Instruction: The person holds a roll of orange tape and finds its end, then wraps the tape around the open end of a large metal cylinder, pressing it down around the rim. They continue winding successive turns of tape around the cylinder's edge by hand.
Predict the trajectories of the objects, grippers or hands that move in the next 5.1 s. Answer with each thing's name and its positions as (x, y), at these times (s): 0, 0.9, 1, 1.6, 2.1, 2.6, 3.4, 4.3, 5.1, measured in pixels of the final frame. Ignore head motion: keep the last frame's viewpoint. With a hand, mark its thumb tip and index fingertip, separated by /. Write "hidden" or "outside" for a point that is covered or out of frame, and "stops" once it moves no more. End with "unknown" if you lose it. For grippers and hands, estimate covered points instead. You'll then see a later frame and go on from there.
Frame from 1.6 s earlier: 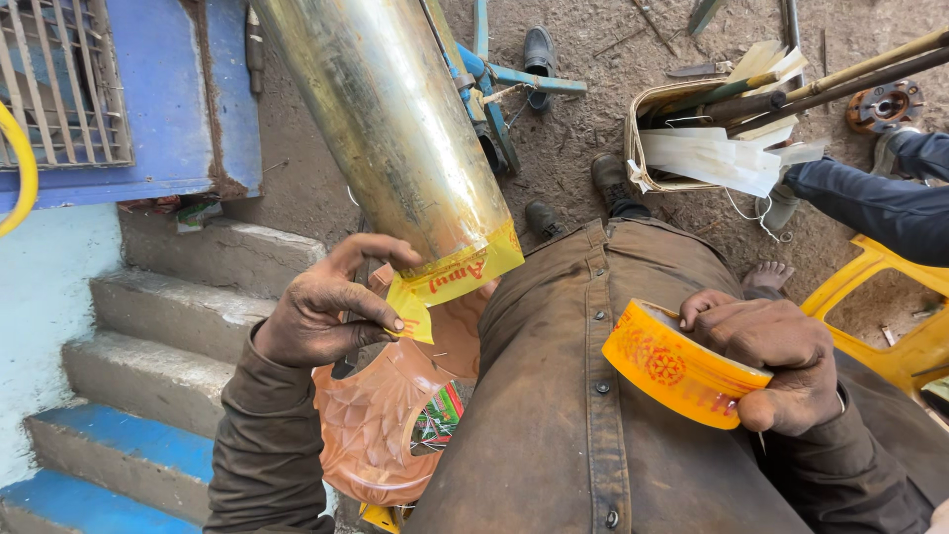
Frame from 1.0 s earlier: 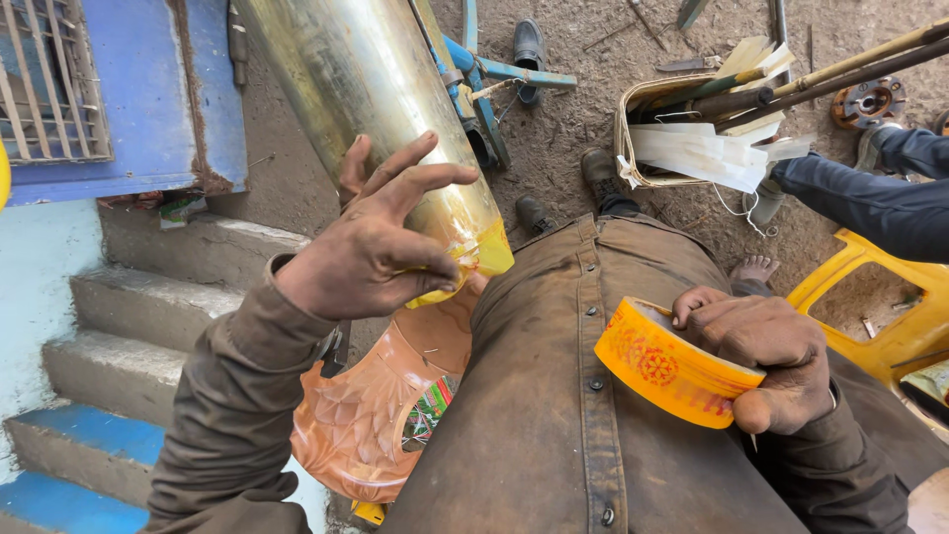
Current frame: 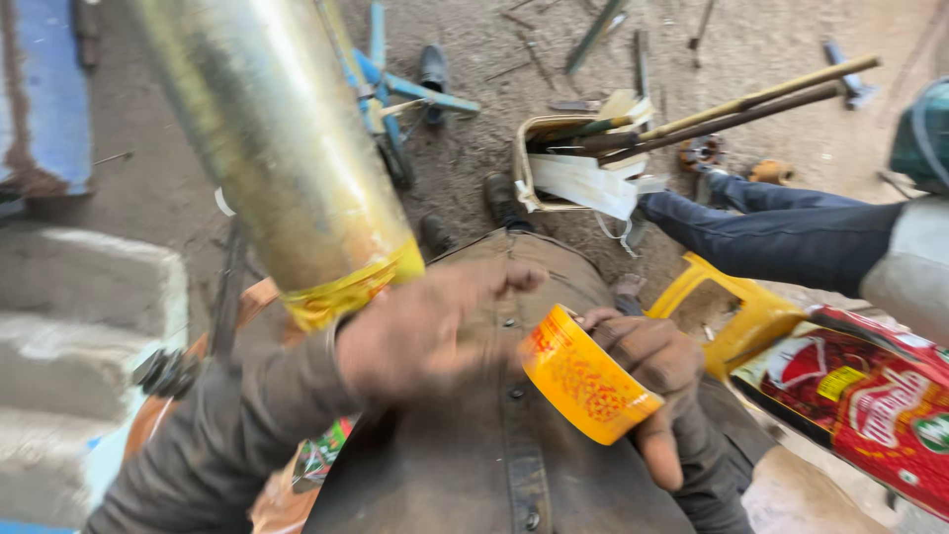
roll of orange printed tape: (590, 375) (553, 342) (547, 342) (542, 345) (553, 340) (558, 343) (581, 348) (588, 345) (561, 356)
left hand: (523, 364)/(539, 279) (537, 422)/(530, 276) (540, 435)/(534, 279) (545, 408)/(549, 271) (547, 411)/(557, 301) (545, 426)/(544, 295) (538, 362)/(542, 321) (545, 371)/(547, 341) (518, 365)/(519, 348)
right hand: (674, 486)/(627, 403) (576, 419)/(560, 377) (564, 426)/(552, 381) (569, 413)/(542, 383) (568, 403)/(543, 375) (571, 422)/(552, 399) (568, 413)/(594, 372) (545, 389)/(550, 372) (544, 414)/(548, 396)

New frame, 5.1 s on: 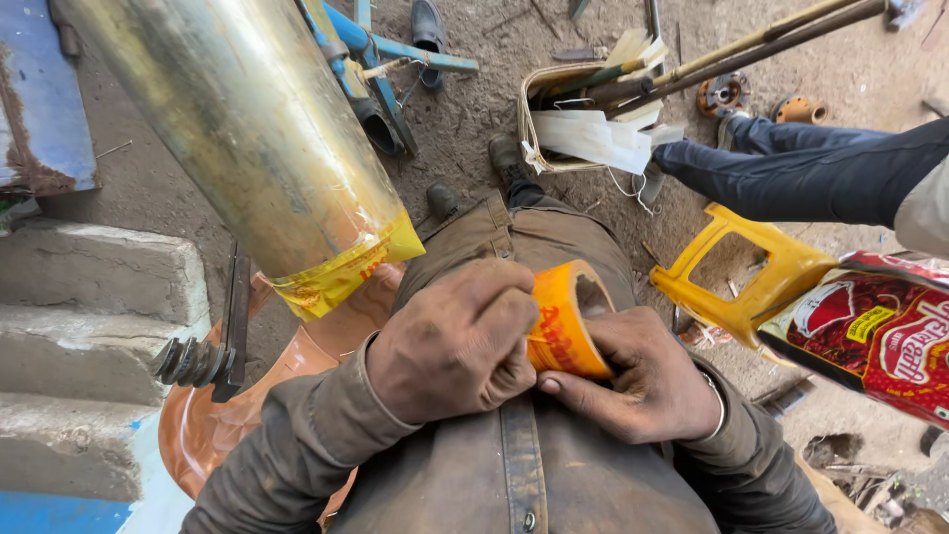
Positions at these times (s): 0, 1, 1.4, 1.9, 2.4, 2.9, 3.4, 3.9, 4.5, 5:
roll of orange printed tape: (568, 320) (579, 334) (510, 349) (468, 291) (444, 290) (429, 301) (478, 201) (468, 192) (540, 142) (483, 151)
left hand: (517, 334)/(515, 314) (510, 336)/(505, 323) (390, 320)/(387, 306) (326, 329)/(334, 318) (268, 351)/(317, 283) (309, 293)/(311, 283) (260, 265)/(266, 264) (272, 256)/(278, 260) (273, 255)/(277, 253) (286, 263)/(279, 261)
right hand: (551, 386)/(555, 366) (612, 226)/(562, 266) (588, 386)/(548, 289) (519, 367)/(530, 306) (492, 350)/(511, 290) (477, 363)/(499, 304) (490, 220)/(548, 186) (467, 207)/(519, 177) (546, 127)/(598, 105) (486, 135)/(532, 119)

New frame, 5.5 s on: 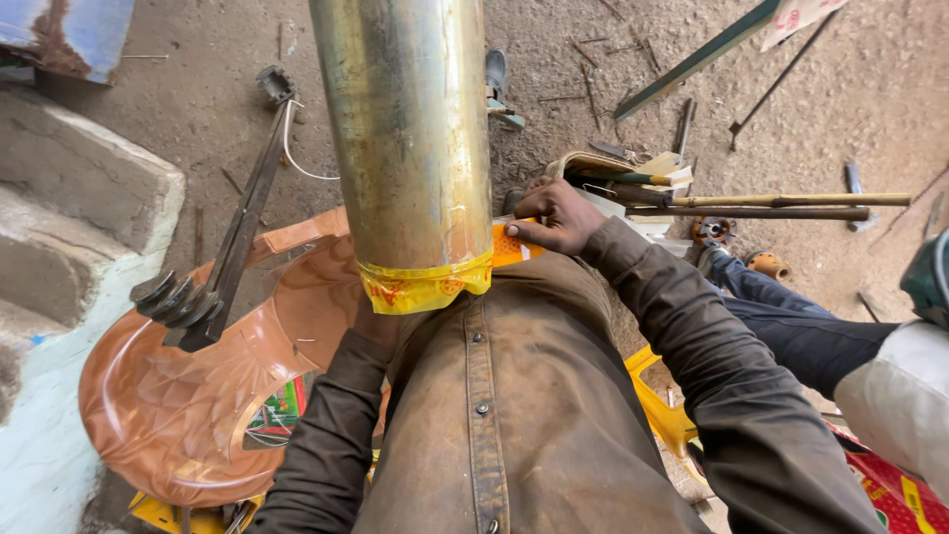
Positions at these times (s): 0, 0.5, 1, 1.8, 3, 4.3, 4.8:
roll of orange printed tape: (510, 242) (498, 238) (485, 235) (403, 224) (341, 221) (197, 253) (190, 245)
left hand: (403, 233)/(406, 211) (478, 254)/(455, 205) (463, 229)/(449, 216) (373, 221)/(355, 199) (436, 229)/(438, 176) (383, 210)/(368, 192) (380, 215)/(358, 197)
right hand: (509, 231)/(536, 229) (497, 230)/(481, 210) (530, 187)/(515, 172) (327, 215)/(346, 185) (324, 217)/(342, 198) (145, 243)/(169, 244) (203, 253)/(176, 240)

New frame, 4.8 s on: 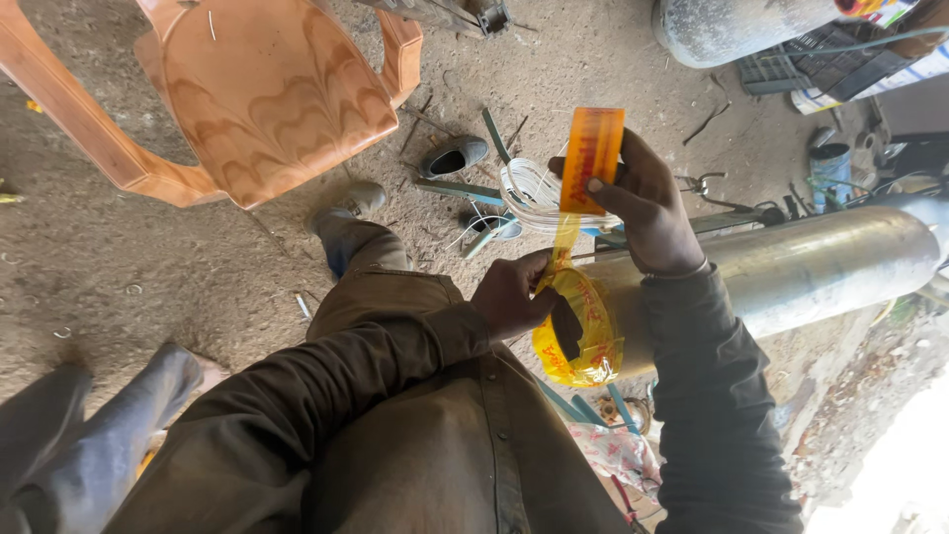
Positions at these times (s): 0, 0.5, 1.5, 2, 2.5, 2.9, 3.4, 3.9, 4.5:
roll of orange printed tape: (592, 160) (564, 188) (580, 179) (587, 169) (568, 176) (598, 183) (600, 183) (629, 230) (714, 325)
left hand: (556, 290)/(561, 263) (554, 237)/(552, 211) (584, 229)/(582, 213) (586, 216)/(581, 211) (551, 202)/(544, 151) (543, 273)/(550, 263) (569, 246)/(564, 242) (568, 279)/(579, 273) (567, 321)/(590, 268)
right hand: (597, 186)/(582, 130) (624, 150)/(577, 159) (593, 168)/(582, 177) (598, 163)/(590, 172) (600, 165)/(582, 167) (631, 162)/(606, 164) (625, 166)/(611, 152) (648, 233)/(646, 209) (775, 332)/(756, 294)

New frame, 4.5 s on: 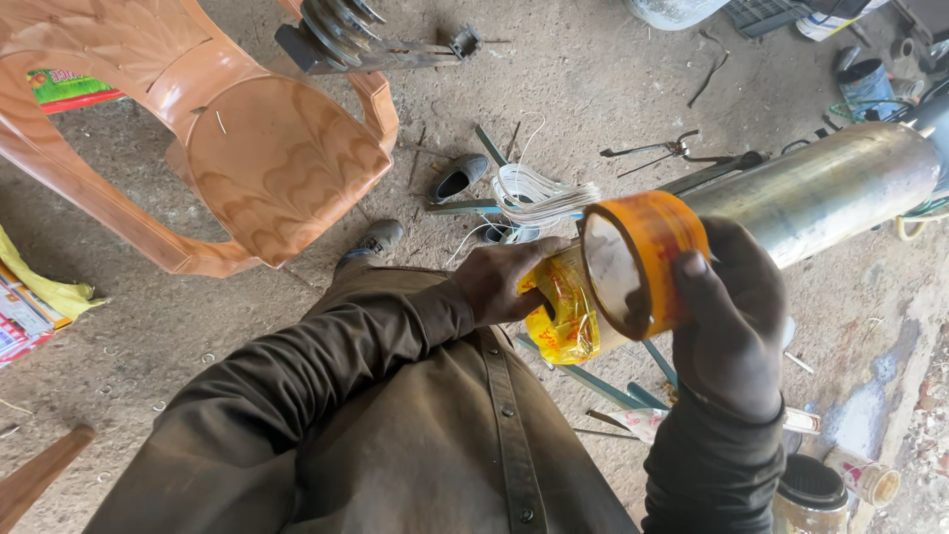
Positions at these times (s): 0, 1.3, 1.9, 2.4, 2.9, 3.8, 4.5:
roll of orange printed tape: (645, 264) (581, 433) (523, 394) (481, 366) (488, 327) (502, 344) (497, 347)
left hand: (553, 296)/(561, 243) (525, 266)/(545, 256) (530, 268)/(605, 248) (483, 270)/(522, 246) (523, 282)/(522, 278) (511, 263)/(551, 219) (528, 249)/(552, 218)
right hand: (693, 257)/(676, 229) (627, 416)/(604, 422) (536, 341)/(623, 331) (491, 338)/(516, 326) (523, 308)/(533, 299) (536, 327)/(535, 324) (525, 327)/(528, 331)

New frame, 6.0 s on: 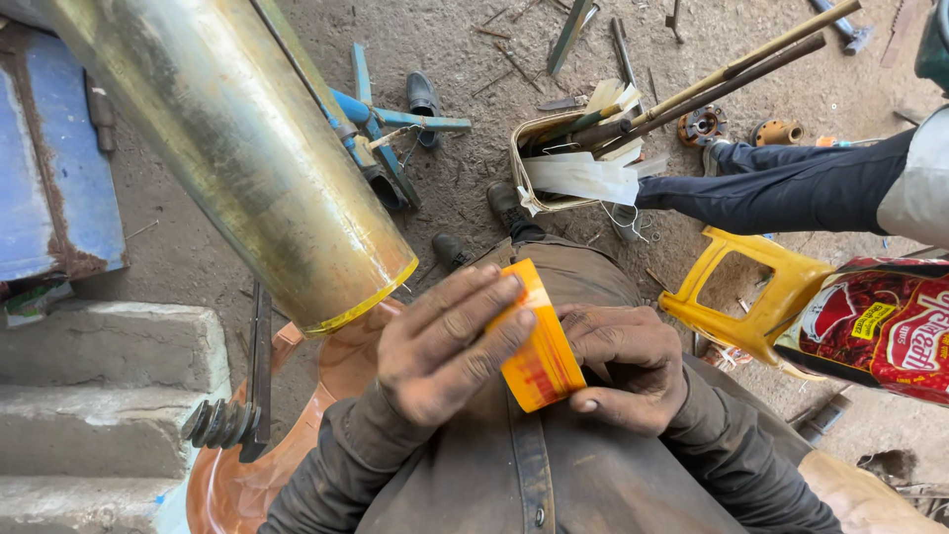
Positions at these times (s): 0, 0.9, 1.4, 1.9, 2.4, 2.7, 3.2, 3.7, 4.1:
roll of orange printed tape: (535, 335) (559, 349) (554, 343) (560, 420) (588, 364) (599, 366) (601, 365) (604, 369) (605, 361)
left hand: (502, 329)/(519, 307) (531, 385)/(553, 366) (537, 406)/(525, 304) (527, 435)/(583, 383) (546, 394)/(547, 348) (551, 392)/(560, 340) (553, 397)/(563, 339) (555, 410)/(569, 346) (557, 396)/(573, 337)
right hand: (580, 400)/(557, 370) (584, 424)/(565, 383) (554, 424)/(552, 390) (599, 445)/(583, 338) (570, 419)/(560, 392) (575, 420)/(563, 390) (564, 410)/(558, 384) stops

